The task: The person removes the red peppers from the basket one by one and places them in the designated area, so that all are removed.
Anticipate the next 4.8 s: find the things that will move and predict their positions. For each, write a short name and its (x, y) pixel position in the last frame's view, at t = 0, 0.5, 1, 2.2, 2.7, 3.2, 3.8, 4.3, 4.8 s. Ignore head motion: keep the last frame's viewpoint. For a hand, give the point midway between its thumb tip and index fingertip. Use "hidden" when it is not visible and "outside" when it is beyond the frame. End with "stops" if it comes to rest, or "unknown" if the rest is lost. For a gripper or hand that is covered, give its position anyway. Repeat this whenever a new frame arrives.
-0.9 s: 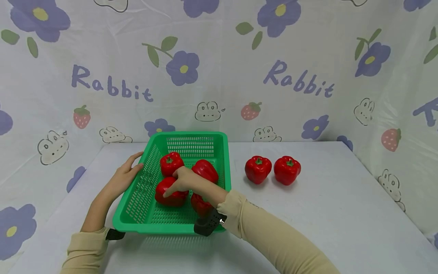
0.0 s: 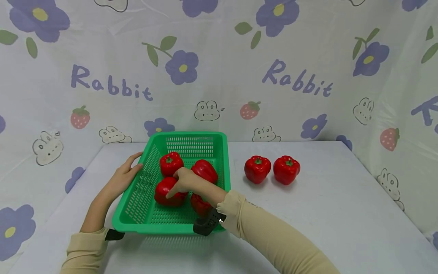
red bell pepper: (170, 193) (166, 188) (161, 182) (189, 162) (219, 151) (253, 144) (286, 142) (306, 145) (318, 154)
right hand: (179, 182) (175, 178) (172, 172) (201, 155) (231, 147) (263, 142) (292, 140) (310, 144) (320, 153)

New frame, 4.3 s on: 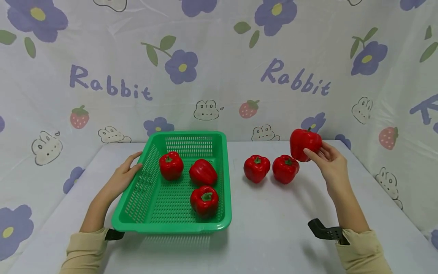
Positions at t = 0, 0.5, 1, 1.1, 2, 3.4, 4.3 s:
red bell pepper: (305, 145) (317, 154) (317, 161) (317, 163) (315, 166) stops
right hand: (309, 143) (319, 152) (319, 159) (319, 160) (316, 165) (321, 159) (291, 145)

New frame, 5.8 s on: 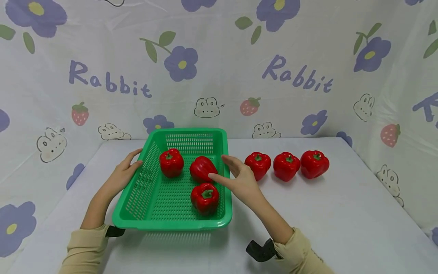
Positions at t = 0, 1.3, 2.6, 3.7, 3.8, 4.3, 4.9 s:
right hand: (222, 162) (203, 172) (199, 182) (199, 185) (200, 185) (200, 193) (198, 185)

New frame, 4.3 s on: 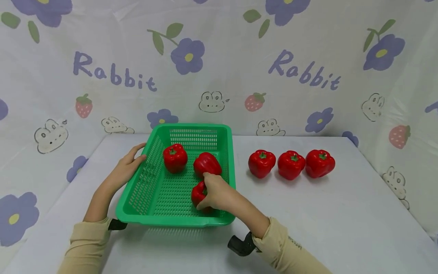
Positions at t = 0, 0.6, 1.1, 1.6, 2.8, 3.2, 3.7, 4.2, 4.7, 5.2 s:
red bell pepper: (205, 196) (200, 194) (210, 179) (240, 169) (262, 185) (263, 190) stops
right hand: (203, 189) (202, 182) (215, 169) (242, 160) (261, 174) (261, 178) (261, 179) (260, 176) (253, 165) (237, 151)

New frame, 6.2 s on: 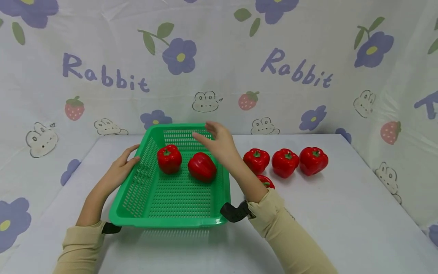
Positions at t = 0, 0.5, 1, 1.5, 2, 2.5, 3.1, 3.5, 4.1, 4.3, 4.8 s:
red bell pepper: (202, 167) (202, 167) (202, 167) (202, 167) (202, 166) (198, 164) (198, 153) (198, 149) (201, 148) (207, 149) (228, 150)
right hand: (206, 129) (202, 131) (202, 139) (202, 154) (203, 160) (200, 157) (202, 146) (202, 141) (208, 140) (214, 140) (236, 143)

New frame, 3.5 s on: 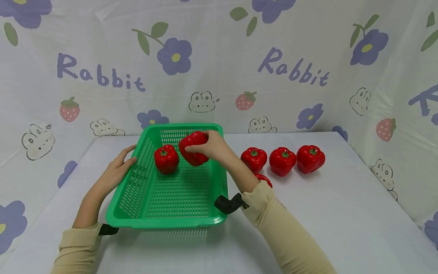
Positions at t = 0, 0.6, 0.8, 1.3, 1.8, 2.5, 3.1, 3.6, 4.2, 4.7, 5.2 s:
red bell pepper: (195, 148) (198, 147) (204, 148) (226, 149) (251, 151) (285, 166) (288, 181) (288, 187) (290, 189) stops
right hand: (200, 141) (205, 139) (211, 139) (233, 142) (258, 146) (288, 159) (291, 172) (290, 177) (291, 181) (289, 182) (290, 175)

